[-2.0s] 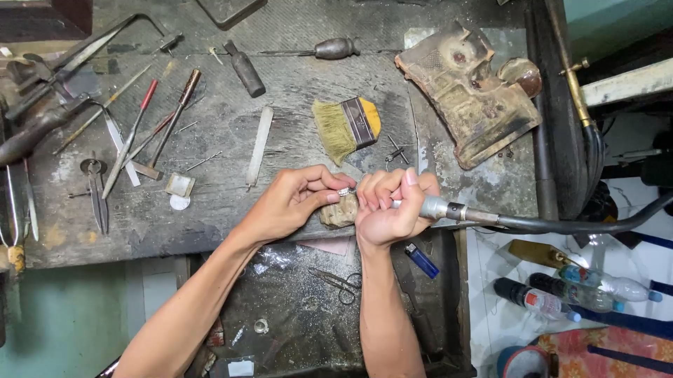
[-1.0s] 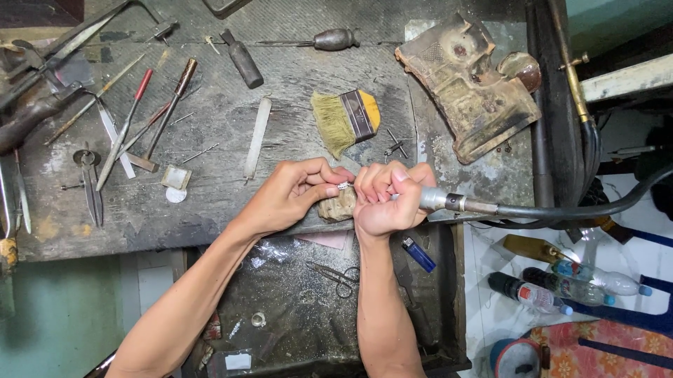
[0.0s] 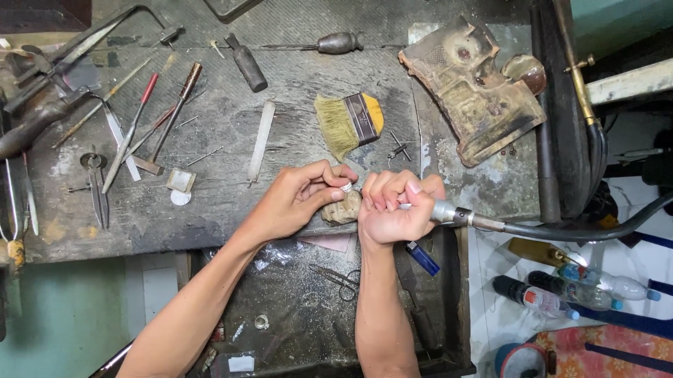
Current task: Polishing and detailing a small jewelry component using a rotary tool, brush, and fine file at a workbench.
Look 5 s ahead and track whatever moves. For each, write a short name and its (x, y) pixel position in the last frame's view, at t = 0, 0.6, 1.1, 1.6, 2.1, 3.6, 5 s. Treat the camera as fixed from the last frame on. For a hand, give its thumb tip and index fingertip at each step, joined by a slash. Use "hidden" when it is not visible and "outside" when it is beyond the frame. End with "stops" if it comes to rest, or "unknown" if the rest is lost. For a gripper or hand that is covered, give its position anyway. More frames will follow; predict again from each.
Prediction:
right hand: (413, 184)/(411, 199) (401, 174)/(403, 195) (399, 173)/(403, 195) (397, 173)/(401, 195) (399, 174)/(401, 195) (404, 179)/(405, 198) (399, 184)/(399, 202)

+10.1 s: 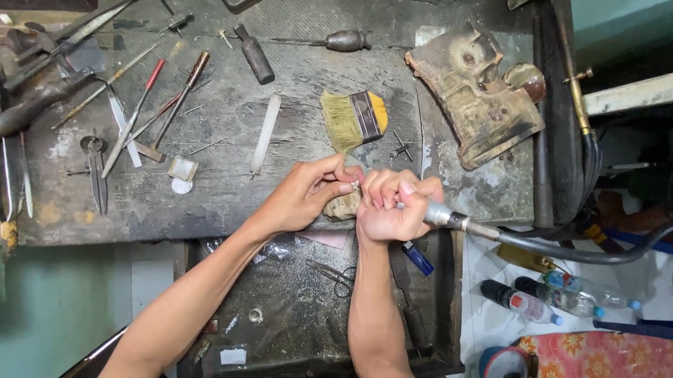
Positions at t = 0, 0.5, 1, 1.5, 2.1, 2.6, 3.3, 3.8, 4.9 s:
silver rotary tool handpiece: (436, 214) (467, 232) (468, 232) (455, 220) (448, 215) (444, 215) (440, 209) (436, 206) (442, 213)
left hand: (351, 186)/(343, 189) (351, 184)/(368, 166) (353, 195)/(355, 178) (347, 187)/(353, 180) (347, 192)/(358, 180) (346, 190)/(356, 183) (350, 188)/(347, 193) stops
right hand: (407, 184)/(408, 201) (441, 207)/(420, 228) (440, 205)/(430, 222) (429, 198)/(409, 221) (416, 188)/(418, 203) (414, 188)/(415, 203) (408, 181)/(411, 198) (404, 179)/(406, 196) (411, 185)/(413, 200)

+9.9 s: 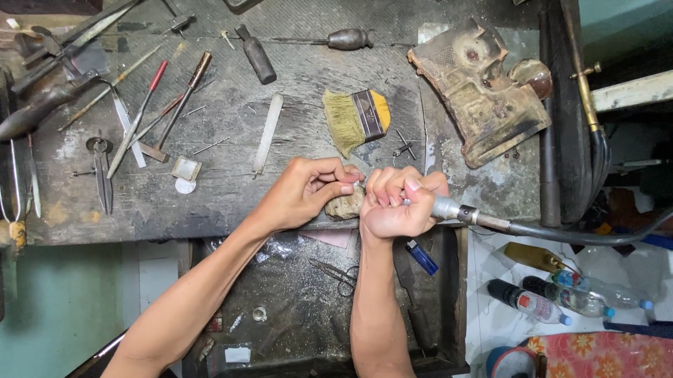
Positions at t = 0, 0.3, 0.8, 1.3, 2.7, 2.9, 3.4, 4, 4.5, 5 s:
silver rotary tool handpiece: (445, 208) (442, 207) (448, 216) (443, 212) (495, 213) (506, 205) (526, 125) (514, 82) stops
small silver ring: (356, 185) (357, 183) (356, 183) (357, 184) (353, 184) (352, 184) (326, 255) (313, 284) (309, 292) (315, 301)
bunch of small dark rotary bits: (405, 147) (405, 147) (405, 147) (405, 147) (405, 147) (405, 147) (405, 147) (405, 147) (407, 147) (302, 72)
left hand: (352, 186)/(351, 188) (351, 186)/(350, 187) (352, 188)/(347, 185) (356, 188)/(348, 188) (349, 192)/(357, 176) (348, 196)/(354, 166) (325, 269)/(336, 239) (315, 297)/(324, 276) (314, 300)/(321, 283) (320, 308)/(324, 297)
right hand: (411, 181)/(414, 198) (408, 183)/(410, 197) (416, 188)/(419, 200) (408, 183)/(412, 198) (505, 195)/(494, 214) (546, 186)/(527, 206) (570, 126)/(535, 121) (554, 117)/(556, 89) (414, 160)/(416, 143) (300, 107)/(269, 86)

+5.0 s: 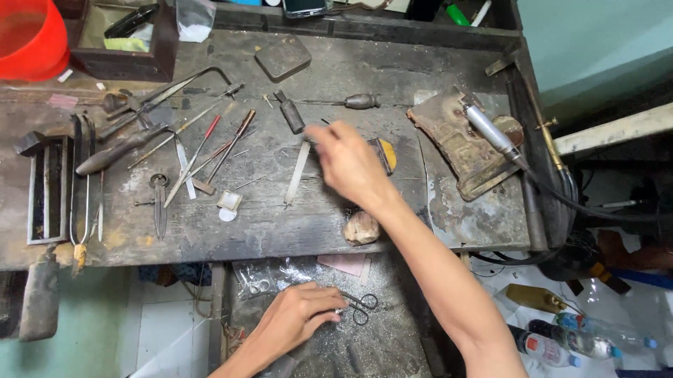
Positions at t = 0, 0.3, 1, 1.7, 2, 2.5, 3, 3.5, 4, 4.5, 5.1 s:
small silver ring: (339, 312) (337, 312) (338, 309) (337, 306) (332, 304) (335, 308) (332, 306) (330, 306) (327, 307) (325, 307) (342, 281)
yellow-handled brush: (383, 156) (383, 156) (383, 156) (371, 166) (349, 187) (338, 186) (332, 216) (326, 249) (336, 319) (404, 236) (397, 203)
left hand: (344, 318)/(346, 309) (343, 318)/(345, 311) (341, 317)/(343, 305) (342, 317)/(329, 314) (335, 311)/(330, 315) (340, 318)/(332, 315) (335, 313)/(323, 317) (325, 301)/(336, 295) (313, 294)/(338, 299) (335, 313)/(332, 316) (339, 282)/(348, 255)
right hand: (327, 148)/(305, 133) (285, 159)/(300, 156) (324, 261)/(337, 256) (374, 176)/(383, 155) (389, 201)/(339, 183) (342, 207)/(323, 173) (361, 236)/(318, 197) (354, 278)/(316, 246) (338, 324)/(337, 294) (420, 250)/(420, 235) (433, 212)/(397, 212)

